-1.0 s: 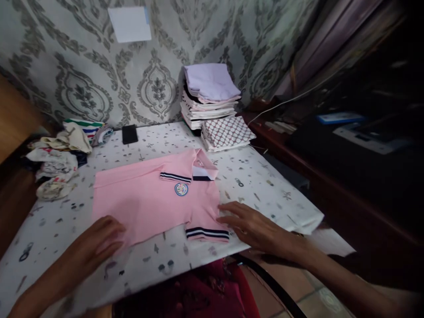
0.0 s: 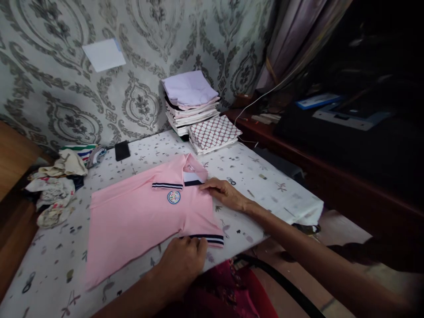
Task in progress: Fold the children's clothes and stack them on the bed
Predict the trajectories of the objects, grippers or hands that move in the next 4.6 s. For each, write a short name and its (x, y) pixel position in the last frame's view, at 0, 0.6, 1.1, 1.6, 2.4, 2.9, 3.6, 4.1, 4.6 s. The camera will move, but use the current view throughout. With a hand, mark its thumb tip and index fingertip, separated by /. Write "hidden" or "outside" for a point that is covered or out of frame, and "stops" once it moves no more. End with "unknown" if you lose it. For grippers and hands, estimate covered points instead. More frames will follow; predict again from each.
pink polo shirt: (151, 213) (151, 212) (148, 198) (149, 198) (154, 195) (154, 195) (150, 196) (151, 195) (153, 194)
left hand: (195, 263)/(202, 247) (197, 232)/(198, 237) (165, 172)/(161, 172) (164, 173)/(163, 171) (105, 242)/(113, 237) (92, 231)/(92, 226) (169, 198)/(175, 197) (155, 203)/(162, 196) (93, 219)/(98, 210)
right hand: (209, 189)/(199, 190) (208, 183)/(200, 188) (207, 187)/(200, 176) (211, 184)/(202, 176) (205, 184)/(201, 179) (205, 184)/(201, 179) (210, 180)/(204, 173) (205, 184)/(199, 182) (181, 199)/(177, 200)

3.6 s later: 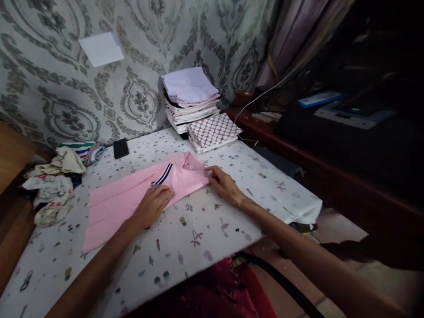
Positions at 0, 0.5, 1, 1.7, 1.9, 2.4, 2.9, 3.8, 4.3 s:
pink polo shirt: (149, 194) (149, 193) (150, 192) (145, 192) (146, 192) (152, 190) (148, 189) (164, 184) (164, 184)
left hand: (168, 196)/(174, 196) (154, 201)/(162, 194) (92, 217)/(97, 208) (84, 225)/(85, 228) (83, 218)/(83, 220) (93, 191)/(93, 191) (93, 183)/(94, 181) (141, 172)/(143, 171) (146, 166)/(147, 168)
right hand: (210, 178)/(204, 172) (205, 182)/(199, 181) (181, 197)/(176, 198) (132, 219)/(131, 222) (111, 241)/(112, 241) (93, 248)/(88, 247) (97, 226)/(94, 225) (144, 204)/(154, 203) (153, 207)/(155, 202)

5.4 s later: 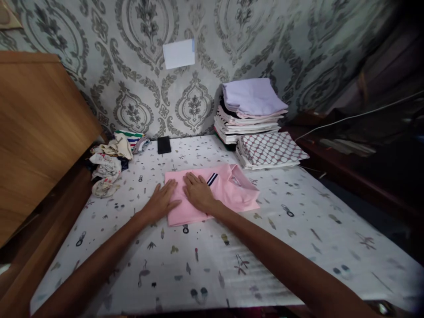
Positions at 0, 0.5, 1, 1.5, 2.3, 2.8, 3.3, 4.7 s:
pink polo shirt: (209, 193) (209, 193) (217, 190) (222, 189) (225, 191) (225, 191) (229, 195) (280, 143)
left hand: (180, 199)/(177, 183) (167, 186)/(162, 183) unknown
right hand: (184, 186)/(183, 177) (184, 186)/(183, 177) (200, 169)/(191, 170) (237, 159)/(218, 161) (215, 202)/(216, 186) (222, 170)/(218, 167) (232, 173)/(230, 170) (261, 153)/(255, 152)

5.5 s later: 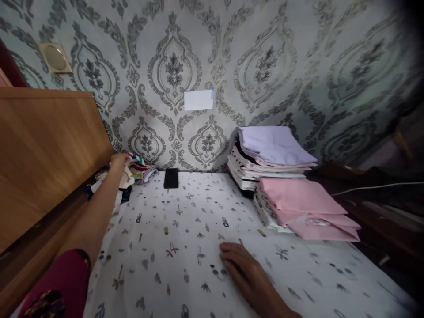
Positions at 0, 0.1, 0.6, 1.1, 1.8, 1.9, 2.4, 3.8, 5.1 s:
multicolor striped T-shirt: (136, 164) (130, 160) (113, 205) outside outside outside (212, 309) (213, 281) (218, 289)
left hand: (134, 144)/(132, 143) (127, 137)/(127, 138) (128, 143)/(128, 147) (159, 271)/(164, 261) (147, 261)/(152, 254) (148, 258)/(150, 254) (154, 212)/(153, 214) (175, 228)/(178, 219) (182, 283)/(182, 266)
right hand: (228, 262)/(220, 259) (228, 262)/(221, 260) (208, 270)/(203, 245) (247, 314)/(243, 286) outside/(245, 316) (275, 293)/(276, 298) (285, 263)/(287, 265) (256, 216)/(253, 207) outside/(240, 304)

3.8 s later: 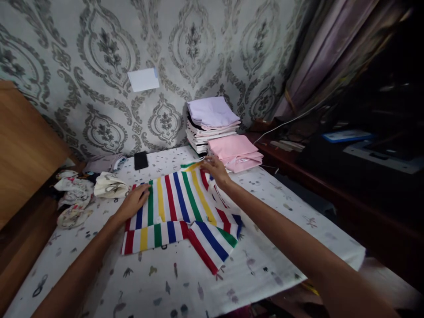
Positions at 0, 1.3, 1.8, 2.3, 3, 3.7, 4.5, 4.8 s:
multicolor striped T-shirt: (178, 210) (176, 207) (177, 212) (177, 227) (176, 226) (180, 228) (179, 237) (180, 233)
left hand: (149, 194)/(152, 188) (159, 221)/(160, 215) (139, 250)/(143, 241) (156, 252)/(161, 248) (165, 225)/(166, 207) (144, 185)/(143, 186) (135, 213)/(139, 213) (159, 196)/(161, 192)
right hand: (203, 165)/(202, 161) (201, 230)/(197, 217) (232, 268)/(233, 274) (211, 246)/(204, 243) (190, 212)/(185, 200) (194, 166)/(194, 165) (227, 203)/(217, 205) (200, 188)/(193, 182)

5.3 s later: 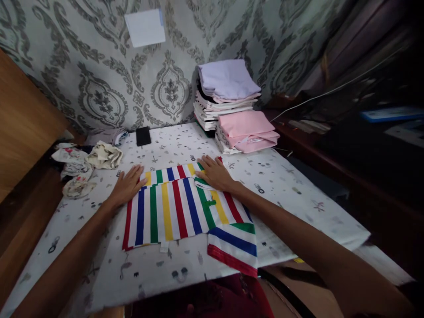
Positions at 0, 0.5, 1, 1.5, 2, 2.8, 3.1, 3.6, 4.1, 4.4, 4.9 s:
multicolor striped T-shirt: (182, 207) (178, 207) (181, 206) (181, 194) (180, 194) (177, 191) (178, 191) (181, 189) (183, 188) (183, 188) (193, 186)
left hand: (144, 179)/(142, 168) (135, 232)/(140, 216) (129, 245)/(136, 239) (135, 194)/(134, 200) (141, 201)/(137, 197) (142, 199)/(139, 196) (139, 193)/(136, 189) (161, 214)/(163, 192) (130, 176)/(129, 172) (136, 178)/(132, 177) (155, 162)/(154, 155)
right hand: (196, 173)/(195, 160) (243, 222)/(231, 211) (256, 261)/(245, 263) (216, 165)/(222, 169) (216, 168)/(212, 163) (218, 201)/(211, 187) (207, 187)/(202, 178) (195, 190)/(193, 173) (160, 203)/(159, 186) (129, 218)/(131, 214) (167, 202)/(170, 198)

